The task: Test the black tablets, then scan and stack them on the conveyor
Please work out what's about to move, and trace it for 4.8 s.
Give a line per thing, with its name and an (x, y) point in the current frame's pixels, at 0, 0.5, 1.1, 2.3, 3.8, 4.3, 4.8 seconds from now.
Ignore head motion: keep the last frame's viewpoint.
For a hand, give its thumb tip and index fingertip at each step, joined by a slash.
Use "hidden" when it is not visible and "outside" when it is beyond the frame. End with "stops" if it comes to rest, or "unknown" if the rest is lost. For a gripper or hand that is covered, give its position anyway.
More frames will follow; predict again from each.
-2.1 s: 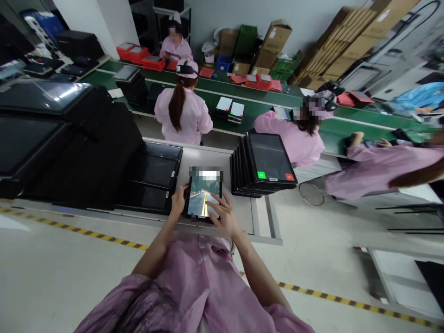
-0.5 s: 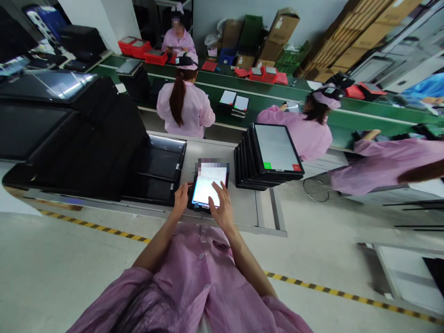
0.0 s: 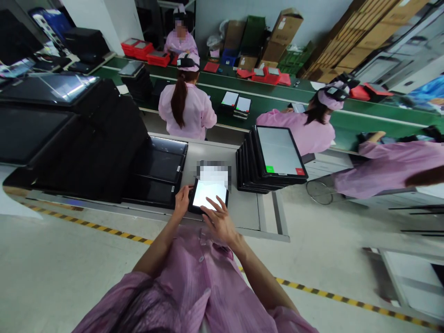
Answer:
left hand: (187, 186)/(195, 189) (187, 185)/(195, 189) (188, 190)/(194, 189) (194, 189)/(196, 193) (198, 182)/(197, 178) (191, 180)/(196, 181) (187, 183)/(195, 184)
right hand: (204, 214)/(197, 208) (207, 206)/(201, 196) (222, 200)/(226, 186) (233, 178)/(228, 171) (207, 197)/(202, 189) (223, 188)/(220, 182) (219, 189)/(216, 183)

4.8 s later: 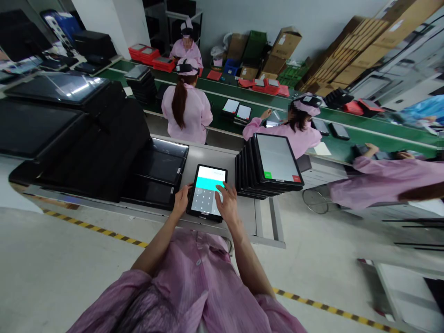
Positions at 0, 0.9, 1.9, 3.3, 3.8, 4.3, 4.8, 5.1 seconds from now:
black tablet: (208, 192) (208, 194) (208, 193) (208, 193) (209, 193) (206, 192) (248, 159) (294, 153)
left hand: (187, 185)/(194, 186) (187, 185)/(194, 187) (187, 185)/(195, 186) (187, 186)/(194, 186) (186, 185)/(194, 187) (188, 186)/(191, 191) (221, 164)/(218, 164) (270, 152)/(260, 165)
right hand: (218, 192)/(215, 186) (221, 186)/(219, 180) (227, 189)/(229, 181) (215, 187)/(211, 178) (218, 192)/(217, 182) (220, 199)/(218, 198) (269, 175)/(265, 168) (310, 161)/(303, 160)

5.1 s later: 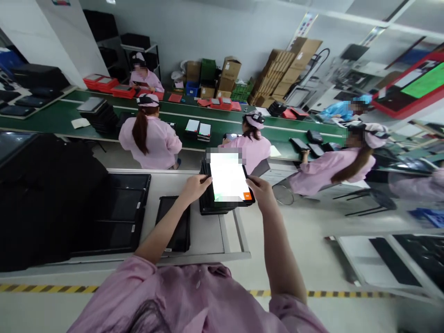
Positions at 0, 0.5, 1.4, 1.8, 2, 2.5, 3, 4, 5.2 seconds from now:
black tablet: (175, 225) (175, 225) (167, 226) (169, 228) (172, 228) (174, 231) (171, 228) stops
left hand: (213, 177)/(209, 188) (207, 178)/(207, 181) (190, 200)/(188, 198) (183, 196)/(183, 192) (167, 203)/(167, 200) unknown
right hand: (245, 179)/(243, 177) (245, 178)/(243, 177) (194, 232)/(191, 229) (193, 233)/(189, 229) (192, 233)/(188, 227) (184, 233)/(187, 222) (178, 234)/(187, 218) (185, 225)/(189, 214) (181, 233)/(189, 217)

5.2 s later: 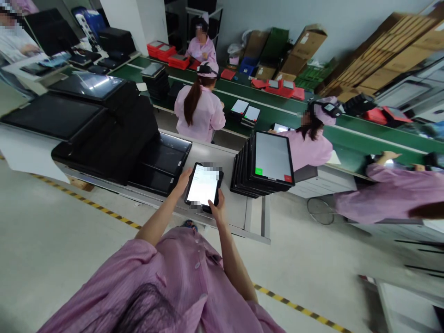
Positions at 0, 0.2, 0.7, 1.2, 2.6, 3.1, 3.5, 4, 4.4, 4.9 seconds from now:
left hand: (193, 168)/(195, 170) (192, 167)/(195, 170) (193, 173)/(195, 173) (189, 173)/(194, 174) (194, 179)/(195, 177) (194, 180)/(194, 176) (198, 181)/(195, 177) (193, 178)/(195, 179) stops
right hand: (209, 199)/(218, 189) (208, 199)/(218, 189) (207, 192)/(213, 184) (195, 191)/(195, 180) (211, 186)/(212, 180) (211, 187)/(212, 181) (206, 189)/(205, 182) (212, 186)/(212, 181) (213, 185)/(215, 180) (228, 187)/(226, 185)

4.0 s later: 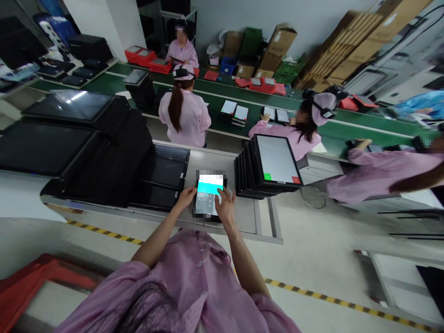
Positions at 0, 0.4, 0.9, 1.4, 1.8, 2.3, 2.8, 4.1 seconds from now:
right hand: (218, 195)/(217, 189) (219, 194)/(219, 188) (234, 194)/(230, 191) (223, 189)/(221, 185) (229, 192)/(228, 188) (226, 194)/(227, 190) (223, 194)/(226, 188) (213, 190)/(210, 185)

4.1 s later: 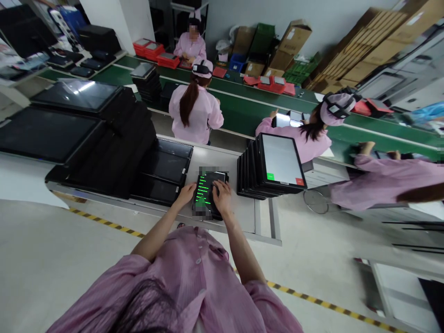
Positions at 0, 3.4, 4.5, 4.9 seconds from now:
black tablet: (210, 193) (326, 132) (324, 145) (303, 152)
right hand: (214, 187)/(211, 182) (342, 141)/(346, 137) (332, 154)/(344, 149) unknown

